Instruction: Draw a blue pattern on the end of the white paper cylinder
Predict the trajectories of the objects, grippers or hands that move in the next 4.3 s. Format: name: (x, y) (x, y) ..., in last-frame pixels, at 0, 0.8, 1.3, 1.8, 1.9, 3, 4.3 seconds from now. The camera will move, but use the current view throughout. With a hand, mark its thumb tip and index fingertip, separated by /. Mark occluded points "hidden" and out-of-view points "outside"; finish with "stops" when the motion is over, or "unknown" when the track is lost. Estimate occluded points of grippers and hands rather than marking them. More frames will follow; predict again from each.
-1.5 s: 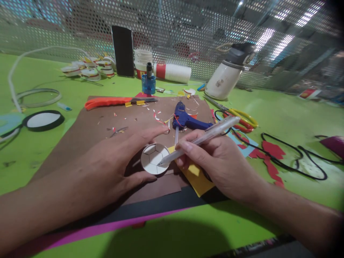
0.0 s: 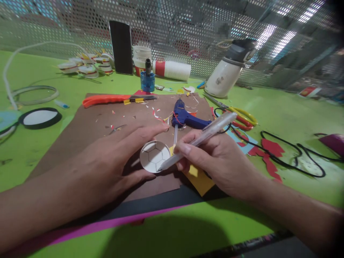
translucent silver pen: (198, 141) (207, 128) (207, 128) (207, 127) (209, 127) (198, 140) (195, 141)
left hand: (160, 163)/(171, 130) (154, 175)/(164, 132) (160, 168)/(165, 126) (148, 169)/(168, 134) (152, 167)/(167, 134) (155, 168)/(160, 136) (156, 168)/(156, 145)
right hand: (154, 146)/(185, 170) (174, 121)/(183, 137) (171, 122)/(182, 135) (173, 126)/(183, 136) (174, 126)/(185, 135) (161, 142)/(177, 153) (152, 146)/(176, 162)

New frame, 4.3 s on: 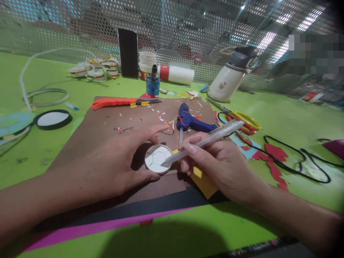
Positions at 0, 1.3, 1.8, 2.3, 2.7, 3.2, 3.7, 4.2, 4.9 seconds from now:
left hand: (161, 170)/(160, 147) (162, 168)/(159, 154) (161, 166)/(162, 148) (162, 167)/(160, 152) (159, 167)/(158, 152) (161, 169)/(159, 151) (160, 171)/(160, 151) (161, 170)/(167, 141) (162, 172)/(174, 129)

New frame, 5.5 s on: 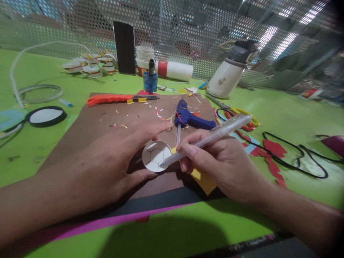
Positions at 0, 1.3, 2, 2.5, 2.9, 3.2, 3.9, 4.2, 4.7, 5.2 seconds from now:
translucent silver pen: (205, 141) (202, 144) (212, 134) (221, 124) (215, 127) (213, 128) (208, 134) (206, 135) (203, 137) (202, 137)
left hand: (155, 165)/(173, 127) (159, 166)/(175, 128) (159, 165)/(173, 133) (155, 175)/(169, 133) (161, 165)/(168, 124) (144, 169)/(173, 128) unknown
right hand: (159, 153)/(183, 161) (159, 155)/(183, 168) (171, 135)/(189, 149) (185, 117)/(191, 137) (177, 121)/(189, 136) (177, 123)/(188, 137) (170, 135)/(187, 148) (169, 138)/(186, 149) (167, 140)/(187, 153) (169, 147)/(187, 153)

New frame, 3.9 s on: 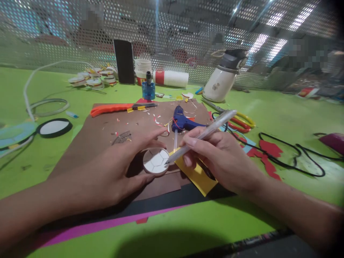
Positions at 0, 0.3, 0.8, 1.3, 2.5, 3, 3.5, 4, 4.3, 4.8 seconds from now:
translucent silver pen: (200, 138) (198, 139) (196, 141) (195, 141) (196, 138) (194, 142) stops
right hand: (165, 141)/(183, 152) (164, 143)/(182, 152) (163, 145)/(182, 156) (166, 151)/(182, 156) (166, 140)/(182, 151) (161, 145)/(181, 158) (158, 147)/(183, 163) (161, 147)/(182, 161) (162, 150)/(183, 163) (166, 148)/(183, 162)

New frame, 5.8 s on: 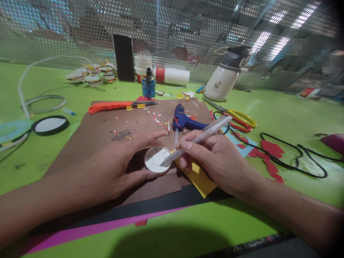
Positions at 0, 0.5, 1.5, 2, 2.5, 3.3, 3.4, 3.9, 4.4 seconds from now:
right hand: (158, 146)/(185, 165) (161, 147)/(185, 164) (164, 151)/(185, 167) (161, 146)/(184, 164) (158, 154)/(186, 166) (167, 151)/(185, 160) (167, 152)/(185, 160) (161, 151)/(185, 162) (157, 156)/(184, 164)

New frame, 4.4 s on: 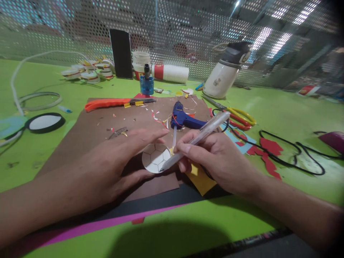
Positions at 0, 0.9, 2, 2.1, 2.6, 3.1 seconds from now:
translucent silver pen: (195, 142) (197, 140) (197, 141) (197, 142) (196, 143) (223, 112)
left hand: (158, 171)/(170, 137) (157, 172)/(170, 137) (156, 169)/(172, 138) (156, 168)/(171, 137) (156, 168)/(173, 137) (151, 168)/(165, 130)
right hand: (154, 154)/(182, 161) (162, 150)/(184, 159) (164, 154)/(185, 160) (165, 155)/(184, 160) (163, 160)/(182, 162) (193, 105)/(197, 121)

